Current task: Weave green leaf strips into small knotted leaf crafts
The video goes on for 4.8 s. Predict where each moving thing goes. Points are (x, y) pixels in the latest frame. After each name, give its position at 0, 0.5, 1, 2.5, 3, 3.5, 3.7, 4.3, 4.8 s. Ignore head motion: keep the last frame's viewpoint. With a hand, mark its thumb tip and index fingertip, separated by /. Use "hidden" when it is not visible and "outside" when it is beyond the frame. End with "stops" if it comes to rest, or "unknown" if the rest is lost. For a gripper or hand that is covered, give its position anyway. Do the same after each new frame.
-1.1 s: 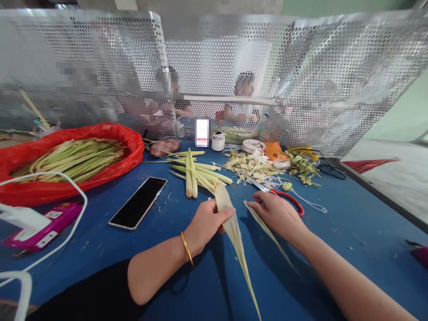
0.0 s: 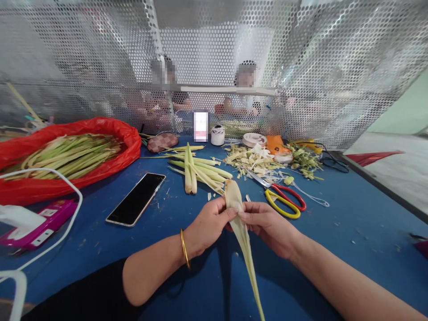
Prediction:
pale green leaf: (241, 230) (235, 228) (236, 236) (232, 225) (230, 214) (221, 219) (228, 228) (238, 229) (238, 231)
tapered pale leaf strip: hidden hidden hidden (278, 265) (273, 243) (270, 230) (269, 226) (269, 265) (269, 265)
left hand: (245, 208)/(244, 210) (240, 209)/(243, 209) (235, 208)/(236, 216) (223, 195)/(224, 204) (219, 192)/(219, 201) (218, 189)/(216, 199) (233, 201)/(229, 210) (239, 206)/(234, 210) (240, 205)/(236, 213)
right hand: (239, 214)/(242, 219) (241, 212)/(241, 214) (235, 210)/(242, 226) (305, 246)/(312, 268) unknown

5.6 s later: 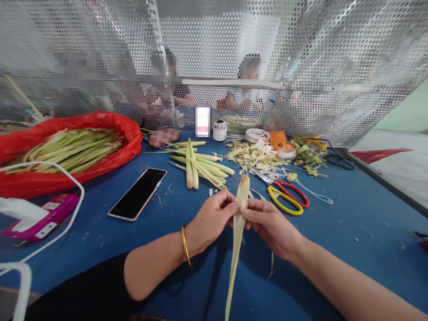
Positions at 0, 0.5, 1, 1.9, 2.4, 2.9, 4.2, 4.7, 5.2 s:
pale green leaf: (238, 227) (238, 228) (236, 230) (245, 242) (237, 246) (234, 242) (229, 219) (227, 212) (223, 207)
left hand: (245, 201)/(238, 208) (244, 200)/(237, 207) (240, 201)/(233, 208) (242, 200)/(243, 214) (241, 204)/(243, 217) (235, 197)/(232, 209) (231, 193)/(227, 202) (224, 189)/(222, 197) (221, 185)/(219, 192)
right hand: (240, 209)/(237, 214) (240, 206)/(241, 215) (242, 205)/(242, 215) (241, 205)/(246, 219) (241, 201)/(242, 216) (246, 199)/(249, 215) (253, 235)/(244, 232) outside/(260, 312) unknown

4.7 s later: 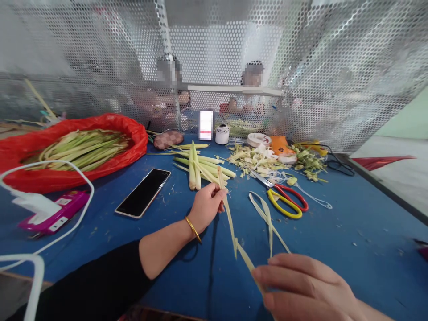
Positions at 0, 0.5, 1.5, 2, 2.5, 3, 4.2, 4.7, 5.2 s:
pale green leaf: (228, 212) (224, 207) (245, 219) (233, 204) (234, 194) (235, 187) (244, 204) (225, 216) (227, 240)
left hand: (226, 190)/(224, 198) (223, 186)/(220, 193) (242, 205)/(243, 205) (230, 186)/(233, 197) (217, 176)/(221, 185) (213, 174)/(212, 182) (240, 200)/(244, 197) (242, 204)/(247, 213) (248, 204)/(255, 220)

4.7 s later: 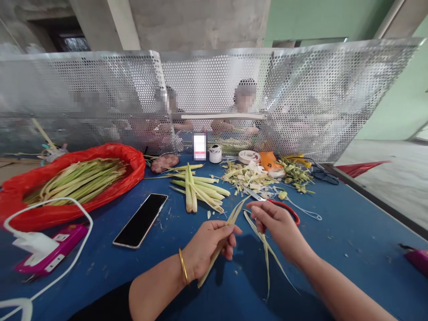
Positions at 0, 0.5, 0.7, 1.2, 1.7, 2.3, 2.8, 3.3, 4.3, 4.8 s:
pale green leaf: (222, 239) (225, 264) (227, 267) (224, 255) (226, 258) (223, 266) (222, 265) (222, 264) (218, 243) (213, 244)
tapered pale leaf strip: (266, 254) (266, 254) (266, 254) (268, 252) (269, 248) (232, 267) (221, 270) (220, 271) hidden hidden
left hand: (236, 225)/(242, 234) (242, 225)/(250, 240) (246, 233)/(248, 242) (233, 222)/(236, 229) (236, 220)/(236, 229) (236, 225)/(236, 233) (239, 229)/(239, 241) (242, 232)/(245, 241) (222, 208)/(227, 210) (212, 203)/(216, 203)
right hand: (251, 204)/(248, 207) (240, 218)/(243, 229) (238, 222)/(240, 232) (277, 251)/(267, 259) (265, 211)/(268, 215) (235, 233)/(244, 239) (237, 228)/(243, 233) (241, 227)/(246, 233) (226, 251)/(227, 251) (218, 266)/(222, 274)

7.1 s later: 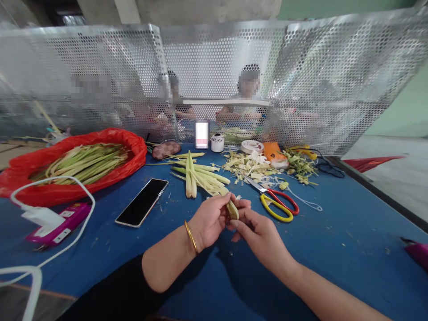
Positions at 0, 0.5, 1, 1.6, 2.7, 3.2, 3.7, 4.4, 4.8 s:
pale green leaf: (233, 210) (241, 199) (242, 204) (224, 198) (209, 187) (214, 189) (215, 190) (218, 200) (229, 212)
red and yellow scissors: (271, 198) (271, 198) (271, 198) (268, 194) (263, 200) (260, 203) (259, 204) (269, 198) (263, 187)
left hand: (231, 194)/(235, 200) (239, 194)/(236, 211) (242, 199)/(242, 209) (236, 194)/(228, 204) (220, 177)/(214, 186) (227, 180)/(220, 190) (228, 180)/(221, 189) (230, 188)/(229, 193) (246, 201)/(239, 210)
right hand: (230, 220)/(231, 225) (244, 202)/(248, 217) (249, 200)/(253, 208) (265, 204)/(262, 193) (258, 203)/(251, 195) (248, 203)/(244, 198) (245, 205)/(241, 200) (269, 201)/(267, 191) (252, 194)/(248, 193)

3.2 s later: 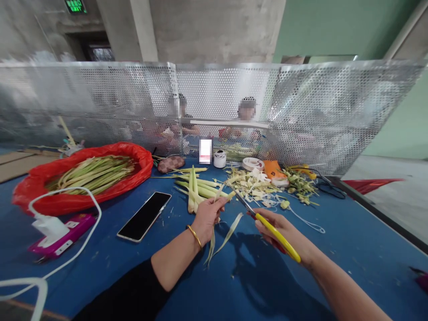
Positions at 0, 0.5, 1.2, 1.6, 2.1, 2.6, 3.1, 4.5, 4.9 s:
pale green leaf: (218, 205) (218, 206) (221, 216) (232, 230) (221, 216) (225, 222) (226, 223) (242, 228) (246, 228)
red and yellow scissors: (262, 221) (261, 223) (271, 217) (266, 205) (270, 218) (273, 218) (270, 226) (265, 209) (265, 209)
left hand: (230, 197)/(224, 206) (231, 196)/(224, 205) (233, 204)/(233, 210) (249, 219)/(242, 228) (230, 206)/(232, 212) (236, 203)/(242, 222) (238, 205)/(241, 226) (246, 217)/(244, 231) (247, 220)/(248, 237)
right hand: (251, 220)/(247, 216) (248, 222)/(244, 218) (271, 220)/(270, 209) (254, 212)/(250, 211) (277, 228)/(272, 210) (262, 220)/(259, 204) (259, 232)/(253, 217) (252, 219)/(254, 219) (255, 219)/(250, 213)

